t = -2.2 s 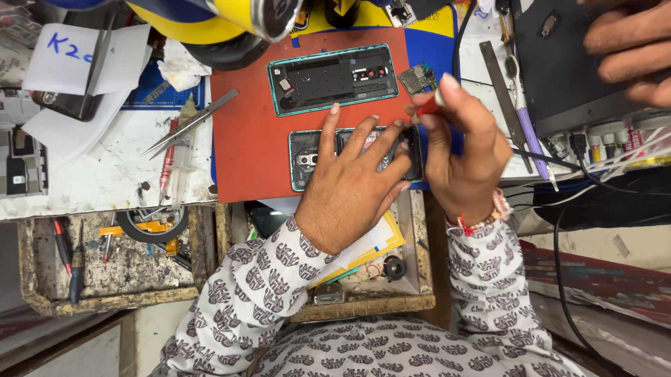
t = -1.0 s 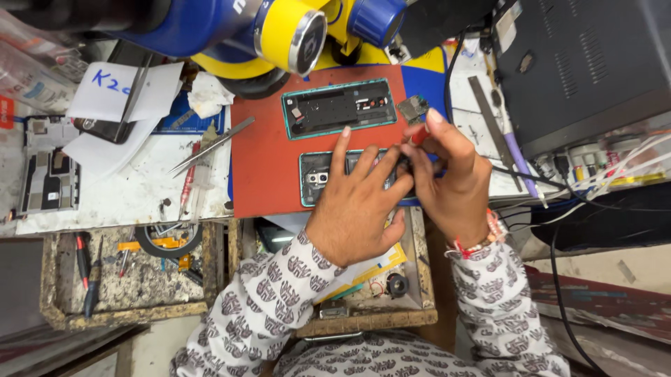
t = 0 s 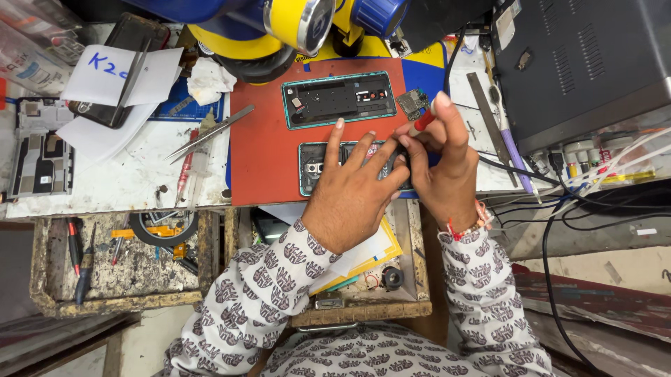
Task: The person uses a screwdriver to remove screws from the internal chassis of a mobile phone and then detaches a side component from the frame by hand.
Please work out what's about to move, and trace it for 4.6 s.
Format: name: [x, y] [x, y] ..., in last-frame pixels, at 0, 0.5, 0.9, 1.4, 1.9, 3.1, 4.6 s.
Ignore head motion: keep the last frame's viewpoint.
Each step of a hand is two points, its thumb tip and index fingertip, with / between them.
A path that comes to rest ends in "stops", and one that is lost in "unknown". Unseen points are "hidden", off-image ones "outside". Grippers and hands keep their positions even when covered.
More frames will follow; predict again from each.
red and white screwdriver: [423, 121] [458, 117] [452, 124] [452, 124] [458, 126] [453, 269] [484, 115]
left hand: [389, 194]/[397, 171] [329, 120]/[321, 98] [336, 101]/[327, 87] [331, 91]/[329, 76] [333, 104]/[333, 101] [377, 262]/[382, 249] [408, 191]/[410, 143]
right hand: [409, 135]/[446, 97] [431, 129]/[504, 97] [427, 136]/[493, 103] [426, 138]/[492, 104] [432, 138]/[506, 109] [416, 258]/[514, 275] [455, 126]/[533, 111]

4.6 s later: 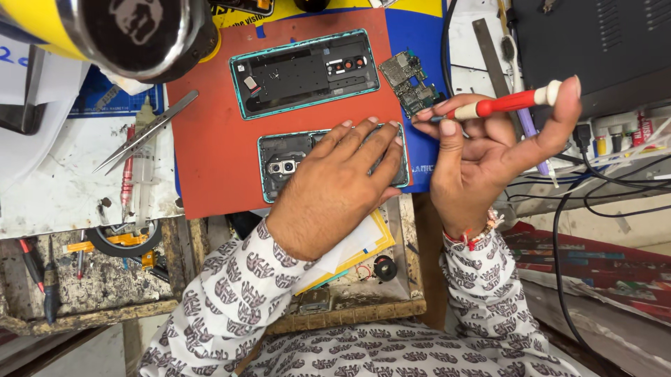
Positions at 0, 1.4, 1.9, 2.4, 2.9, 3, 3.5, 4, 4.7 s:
red and white screwdriver: [486, 108] [501, 103] [501, 112] [500, 114] [488, 119] [489, 123] [478, 109] [445, 133] [441, 129]
left hand: [393, 199]/[394, 142] [394, 149]/[386, 138] [392, 151]/[385, 151] [393, 152]/[384, 148] [397, 148]/[388, 144] [402, 152]/[395, 144] [373, 143]/[372, 137] [307, 87]/[315, 89] [309, 96]/[314, 91]
right hand: [451, 118]/[552, 107] [462, 124]/[573, 114] [461, 120]/[577, 105] [460, 120]/[576, 109] [451, 126]/[564, 109] [451, 129]/[568, 110] [436, 130]/[550, 92] [417, 151]/[504, 111] [415, 146]/[496, 109]

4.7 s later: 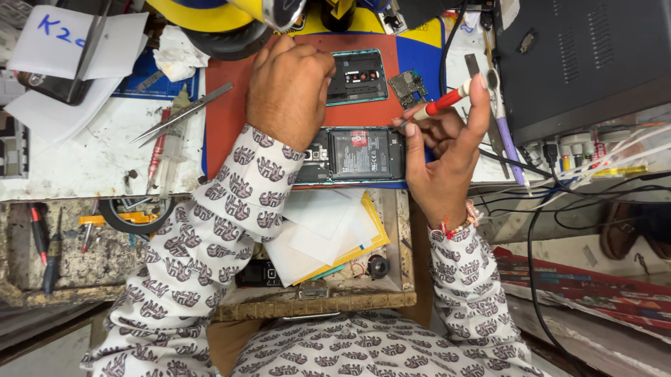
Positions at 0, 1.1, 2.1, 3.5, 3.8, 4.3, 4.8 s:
red and white screwdriver: [433, 107] [422, 100] [427, 91] [433, 96] [441, 100] [472, 109] [473, 109]
left hand: [323, 79]/[328, 75] [389, 152]/[378, 129] [388, 154]/[379, 127] [388, 144]/[388, 124] [379, 133]/[381, 126] [344, 85]/[345, 58] [377, 187]/[364, 119]
right hand: [411, 125]/[477, 87] [413, 115]/[451, 82] [413, 113]/[464, 62] [419, 108]/[486, 68] [430, 107]/[505, 69] [465, 102]/[470, 97] [390, 130]/[394, 122]

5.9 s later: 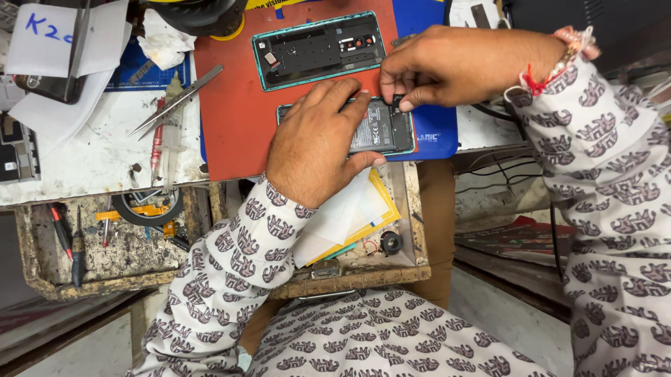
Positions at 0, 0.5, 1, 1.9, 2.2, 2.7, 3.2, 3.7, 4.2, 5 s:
opened teal phone with exposed battery: [350, 128] [350, 128] [350, 128] [350, 128] [350, 128] [351, 126] [353, 139] [388, 202] [393, 230] [395, 238]
black phone speaker module: [403, 124] [402, 125] [402, 124] [405, 121] [401, 120] [435, 111] [442, 111] [464, 117] [398, 183] [396, 206]
left hand: [381, 168]/[367, 97] [380, 168]/[368, 97] [380, 168]/[368, 96] [379, 166]/[369, 97] [378, 165]/[367, 94] [381, 163]/[359, 96] [377, 137]/[367, 93] [378, 181]/[374, 144] [388, 213]/[382, 152] [384, 216]/[382, 175]
right hand: [403, 112]/[390, 98] [401, 121]/[394, 108] [405, 129]/[397, 116] [417, 134]/[396, 116] [419, 129]/[391, 120] [455, 102]/[446, 97] [458, 97]/[455, 80] [463, 123]/[466, 102] [425, 183]/[406, 177] [412, 215]/[401, 203]

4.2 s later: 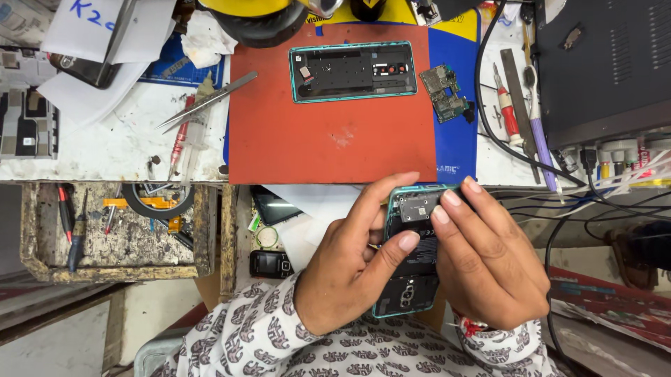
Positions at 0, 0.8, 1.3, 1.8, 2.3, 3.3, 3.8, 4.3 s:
opened teal phone with exposed battery: [413, 251] [414, 260] [419, 264] [424, 280] [429, 280] [429, 288] [418, 287] [426, 283]
black phone speaker module: [425, 206] [419, 228] [425, 235] [431, 253] [442, 257] [441, 261] [436, 247] [442, 258]
left hand: [412, 236]/[412, 174] [410, 239]/[410, 197] [411, 247]/[409, 202] [422, 263]/[424, 220] [425, 263]/[431, 225] [434, 270]/[437, 228] [419, 246]/[421, 215] [431, 255]/[432, 222]
right hand: [453, 210]/[438, 203] [435, 240]/[427, 228] [435, 252]/[427, 235] [442, 265]/[436, 255] [445, 275]/[445, 262] [464, 264]/[471, 251] [454, 262]/[484, 238] [485, 266]/[470, 240]

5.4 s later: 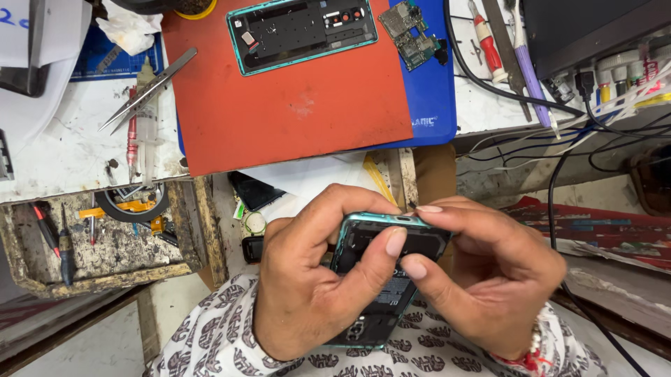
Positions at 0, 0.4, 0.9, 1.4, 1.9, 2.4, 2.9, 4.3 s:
opened teal phone with exposed battery: [386, 285] [392, 268] [397, 258] [403, 253] [393, 272] [396, 276] [401, 262] [407, 280]
black phone speaker module: [402, 237] [410, 237] [413, 242] [409, 240] [405, 238] [409, 221] [416, 219] [440, 240]
left hand: [399, 237]/[386, 210] [404, 240]/[394, 208] [411, 242]/[397, 210] [414, 244]/[400, 213] [395, 234]/[383, 220] [403, 216]/[387, 210] [386, 210]/[393, 216] [402, 255]/[385, 234]
right hand: [416, 261]/[435, 210] [429, 242]/[434, 204] [438, 244]/[434, 226] [437, 239]/[432, 221] [422, 243]/[425, 207] [435, 218]/[440, 184] [447, 215]/[454, 187] [419, 233]/[414, 209]

